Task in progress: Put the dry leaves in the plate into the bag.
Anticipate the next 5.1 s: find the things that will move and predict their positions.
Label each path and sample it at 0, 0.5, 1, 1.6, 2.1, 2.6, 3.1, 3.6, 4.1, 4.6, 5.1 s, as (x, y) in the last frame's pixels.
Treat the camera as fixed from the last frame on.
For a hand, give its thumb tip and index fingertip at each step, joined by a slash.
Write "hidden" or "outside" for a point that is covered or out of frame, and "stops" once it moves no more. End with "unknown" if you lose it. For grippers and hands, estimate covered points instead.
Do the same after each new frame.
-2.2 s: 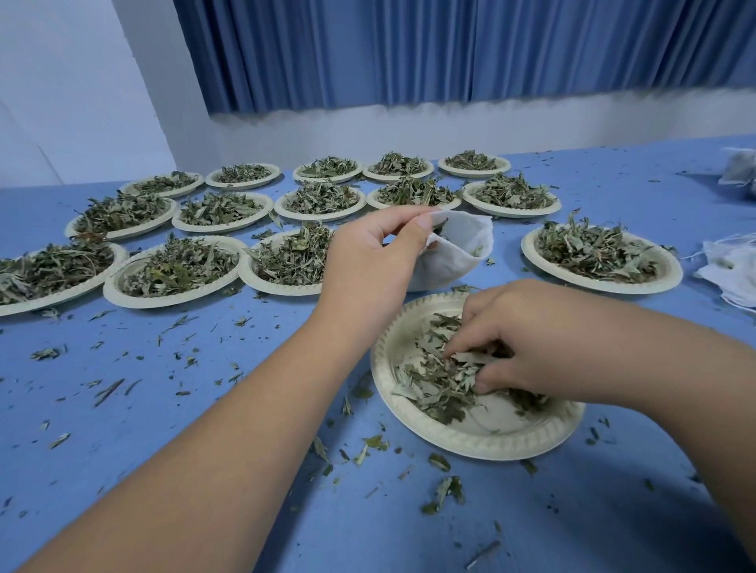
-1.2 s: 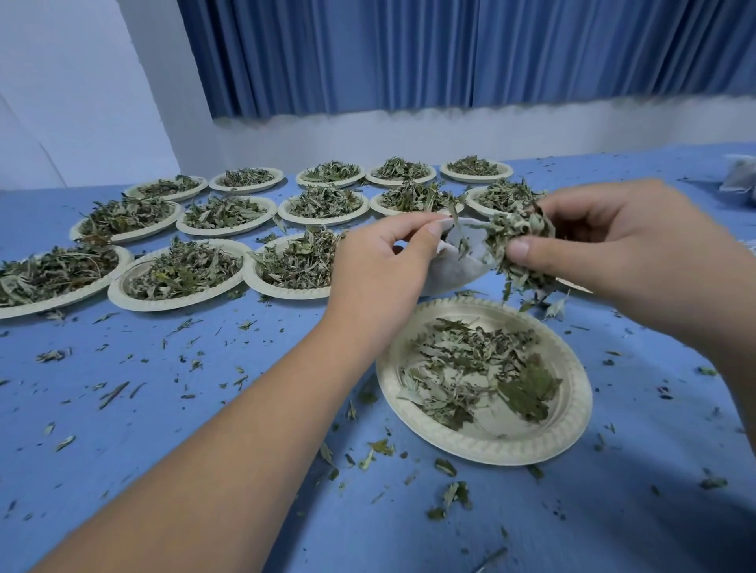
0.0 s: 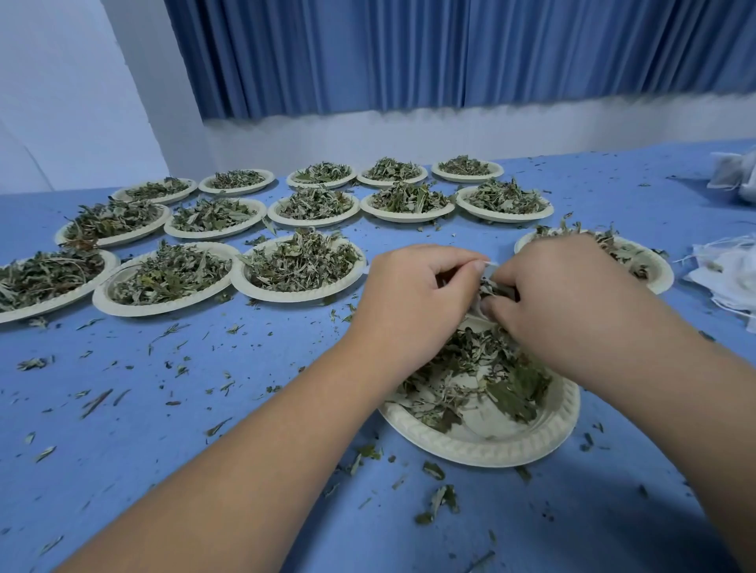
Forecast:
white fabric drawstring bag: (478, 301) (467, 291) (457, 294) (461, 292) (461, 285) (447, 263) (458, 263) (464, 265) (480, 268) (473, 270) (428, 247)
clump of dry leaves: (495, 289) (490, 288) (474, 276) (486, 291) (483, 280) (462, 260) (464, 240) (478, 255) hidden hidden hidden
left hand: (473, 260)/(488, 262) (462, 250)/(478, 253) (456, 245)/(472, 245) (456, 244)/(475, 245) (454, 242)/(475, 243) (435, 231)/(454, 230) (444, 231)/(462, 227) (449, 235)/(467, 231) (467, 241)/(494, 243) (457, 241)/(478, 241) (399, 211)/(423, 207)
right hand: (470, 284)/(519, 304) (468, 273)/(467, 274) (466, 284)/(470, 263) (467, 264)/(458, 266) (465, 255)/(473, 254) (464, 285)/(457, 258) (471, 252)/(472, 251) (471, 238)/(480, 270) (455, 268)/(468, 261) (460, 268)/(477, 262) (511, 418)/(452, 312)

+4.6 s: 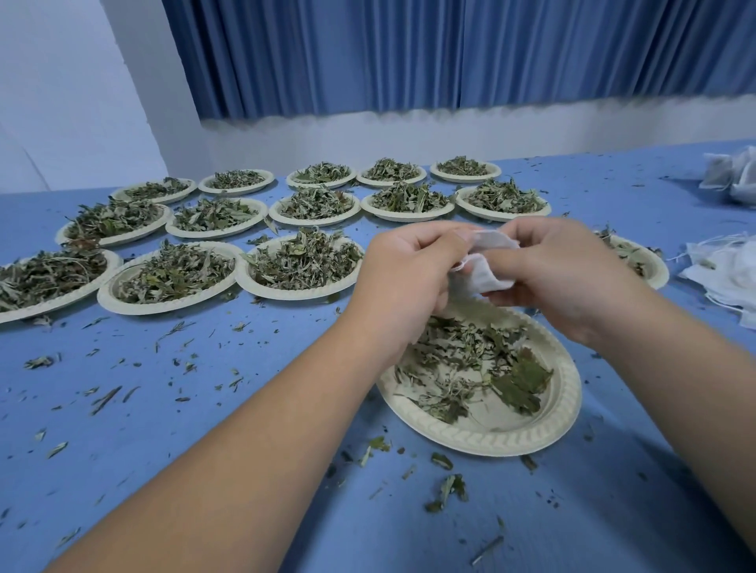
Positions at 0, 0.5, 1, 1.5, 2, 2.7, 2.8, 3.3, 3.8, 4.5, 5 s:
white fabric drawstring bag: (477, 267) (433, 244) (444, 229) (448, 254) (462, 274) (471, 289) (473, 292) (477, 293) (480, 292) (481, 293) (470, 277)
clump of dry leaves: hidden (507, 365) (503, 360) (505, 340) (525, 269) (508, 278) (508, 280) (507, 276) (507, 275) (499, 281) (491, 268)
left hand: (461, 239)/(482, 239) (405, 209)/(429, 206) (412, 204)/(438, 199) (423, 225)/(445, 225) (448, 237)/(468, 241) (464, 248)/(485, 250) (465, 250)/(486, 252) (469, 253)/(490, 253) (472, 250)/(498, 253) (472, 248)/(499, 256) (467, 240)/(487, 241)
right hand: (464, 265)/(481, 259) (518, 407)/(458, 307) (489, 400)/(450, 341) (486, 361)/(476, 346) (531, 281)/(504, 270) (486, 278)/(498, 284) (488, 276)/(492, 279) (483, 280)/(488, 269) (493, 276)/(487, 270) (485, 274)/(482, 277) (478, 264)/(483, 259)

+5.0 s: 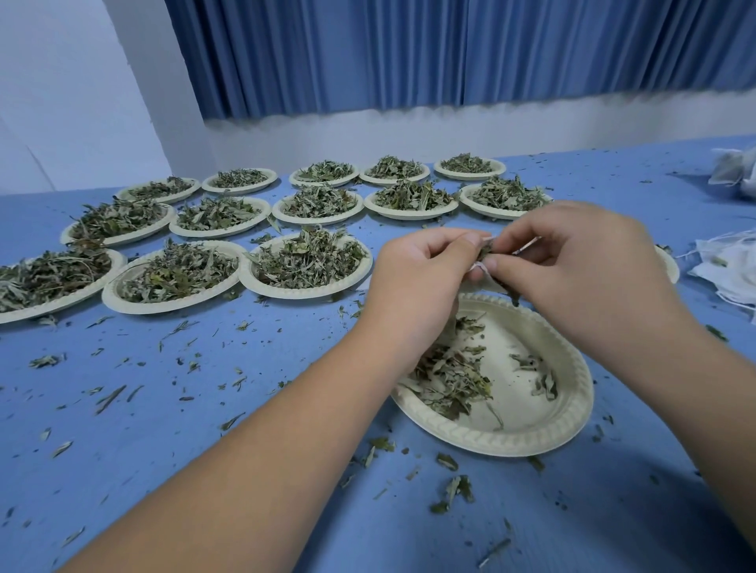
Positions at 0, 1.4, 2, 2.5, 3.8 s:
white fabric drawstring bag: (475, 275) (475, 266) (487, 250) (462, 254) (462, 257)
clump of dry leaves: (496, 266) (484, 251) (469, 239) (458, 230) (464, 251)
left hand: (471, 237)/(492, 238) (459, 238)/(480, 236) (468, 228)/(489, 230) (438, 219)/(464, 225) (451, 236)/(449, 233)
right hand: (483, 261)/(488, 256) (481, 270)/(480, 240) (469, 262)/(470, 249) (457, 234)/(441, 236) (455, 225)/(478, 237)

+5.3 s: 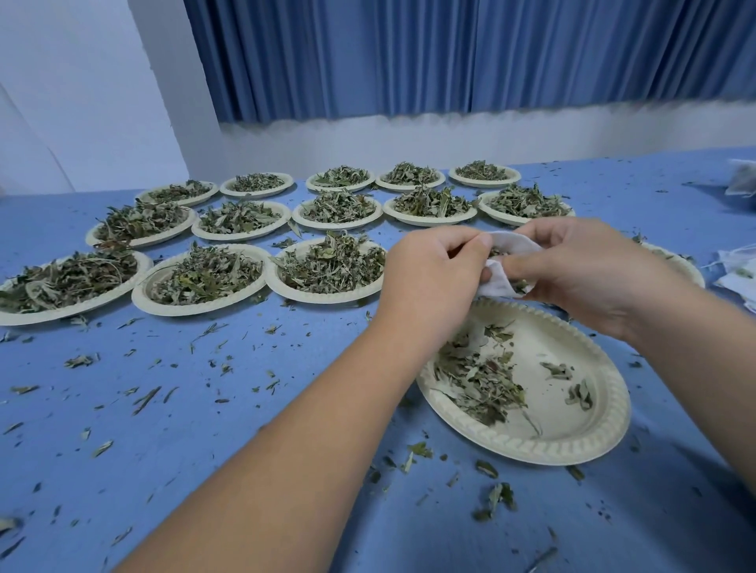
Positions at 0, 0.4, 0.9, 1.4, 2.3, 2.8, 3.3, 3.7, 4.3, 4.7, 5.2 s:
white fabric drawstring bag: (506, 267) (521, 273) (495, 256) (503, 259) (504, 261) (484, 256) (467, 252) (462, 250) (461, 251) (470, 252) (490, 260)
clump of dry leaves: (478, 378) (478, 378) (478, 378) (478, 378) (478, 378) (478, 378) (473, 376) (474, 374) (476, 374) (491, 358) (567, 295)
left hand: (481, 236)/(505, 241) (518, 246)/(545, 248) (472, 225)/(495, 247) (484, 228)/(509, 241) (480, 233)/(501, 255) (457, 226)/(474, 250) (441, 218)/(461, 244) (434, 215)/(456, 238) (432, 213)/(455, 241) (440, 215)/(463, 235) (463, 225)/(484, 231)
right hand: (482, 277)/(495, 257) (511, 256)/(506, 265) (502, 276)/(485, 239) (496, 255)/(501, 237) (500, 284)/(490, 242) (510, 237)/(533, 273) (462, 424)/(424, 341) (456, 408)/(433, 364) (451, 396)/(423, 372) (465, 376)/(450, 367) (549, 316)/(508, 292)

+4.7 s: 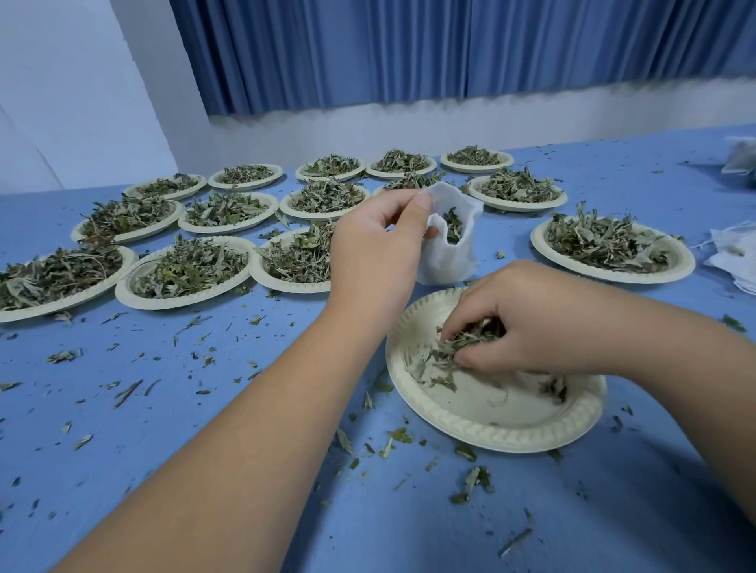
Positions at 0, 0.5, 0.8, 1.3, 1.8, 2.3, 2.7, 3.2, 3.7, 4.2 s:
white fabric drawstring bag: (449, 235) (470, 243) (482, 246) (501, 259) (504, 270) (498, 259) (492, 257) (492, 259) stops
clump of dry leaves: (471, 343) (535, 274) (556, 242) (548, 252) (532, 256) (528, 238) (510, 242) (509, 250) (515, 254) (515, 257)
left hand: (418, 198)/(441, 218) (442, 208)/(463, 214) (460, 213)/(474, 218) (487, 225)/(504, 233) (498, 230)/(520, 243) (484, 218)/(508, 242) (482, 216)/(507, 230) (478, 220)/(501, 234) (488, 222)/(510, 236) (484, 222)/(510, 236)
right hand: (445, 361)/(431, 352) (517, 296)/(480, 273) (534, 244)/(515, 202) (515, 257)/(512, 260) (514, 251)/(508, 269) (500, 247)/(497, 231) (492, 234)/(490, 240) (491, 226)/(495, 258) (498, 238)/(501, 247) (497, 223)/(506, 243)

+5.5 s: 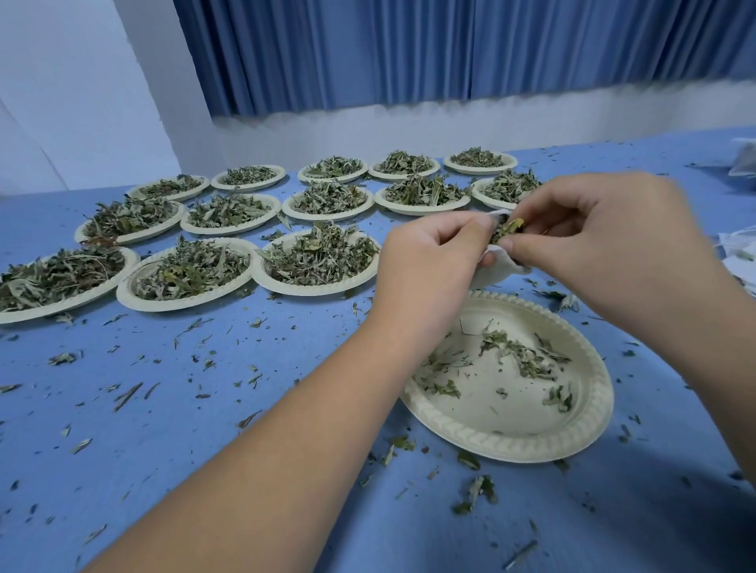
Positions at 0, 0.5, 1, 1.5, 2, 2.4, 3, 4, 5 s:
white fabric drawstring bag: (496, 258) (497, 258) (499, 243) (484, 254) (474, 236) (477, 238) (485, 240) (443, 233) (445, 238)
clump of dry leaves: (506, 230) (498, 237) (497, 218) hidden hidden hidden hidden hidden hidden
left hand: (483, 223)/(505, 228) (481, 227)/(502, 227) (471, 220)/(491, 218) (467, 222)/(491, 224) (451, 208)/(477, 205) (444, 213)/(476, 205) (461, 204)/(504, 204) (404, 200)/(428, 208) (408, 202)/(433, 215)
right hand: (498, 246)/(504, 236) (490, 244)/(486, 242) (477, 241)/(462, 248) (472, 254)/(477, 250) (455, 239)/(468, 234) (456, 217)/(462, 212) (457, 251)/(449, 250) (438, 398)/(406, 321) (452, 420)/(420, 393)

